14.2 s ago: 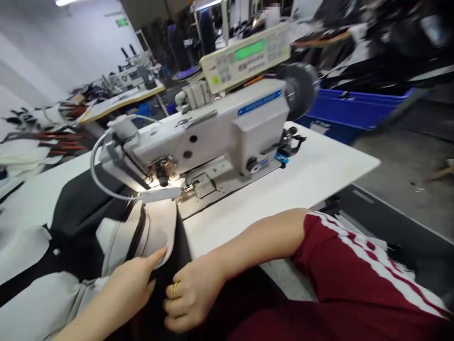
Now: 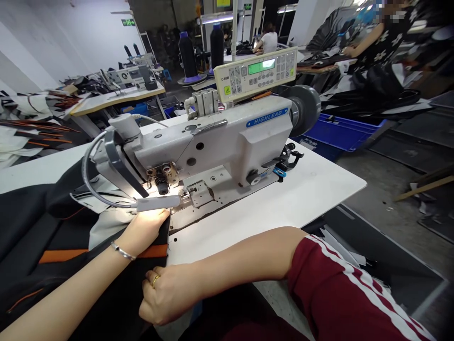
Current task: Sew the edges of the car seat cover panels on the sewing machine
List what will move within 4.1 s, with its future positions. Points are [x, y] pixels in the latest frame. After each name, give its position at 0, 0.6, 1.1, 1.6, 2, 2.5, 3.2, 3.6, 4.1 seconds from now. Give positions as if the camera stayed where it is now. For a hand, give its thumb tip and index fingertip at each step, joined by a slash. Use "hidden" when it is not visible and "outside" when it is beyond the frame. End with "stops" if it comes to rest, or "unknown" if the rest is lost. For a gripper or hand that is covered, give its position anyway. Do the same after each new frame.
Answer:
black car seat cover with orange stripes and grey backing: [71, 256] [48, 283] [36, 286] [55, 271] [68, 264] [84, 249] [92, 241] [91, 242] [48, 259]
left hand: [153, 219]/[169, 215] [126, 252]/[113, 255] [137, 272]/[164, 253] [137, 267]/[171, 244] [146, 249]/[171, 232] [159, 235]/[174, 226] [167, 221]/[172, 220] [159, 217]/[166, 218] [158, 215]/[155, 216]
right hand: [146, 304]/[154, 301] [148, 273]/[151, 263] [144, 312]/[147, 304] [151, 309]/[156, 309] [160, 282]/[166, 282] [164, 266]/[168, 269] [163, 249]/[161, 250] [163, 240]/[160, 241] [170, 238]/[158, 238]

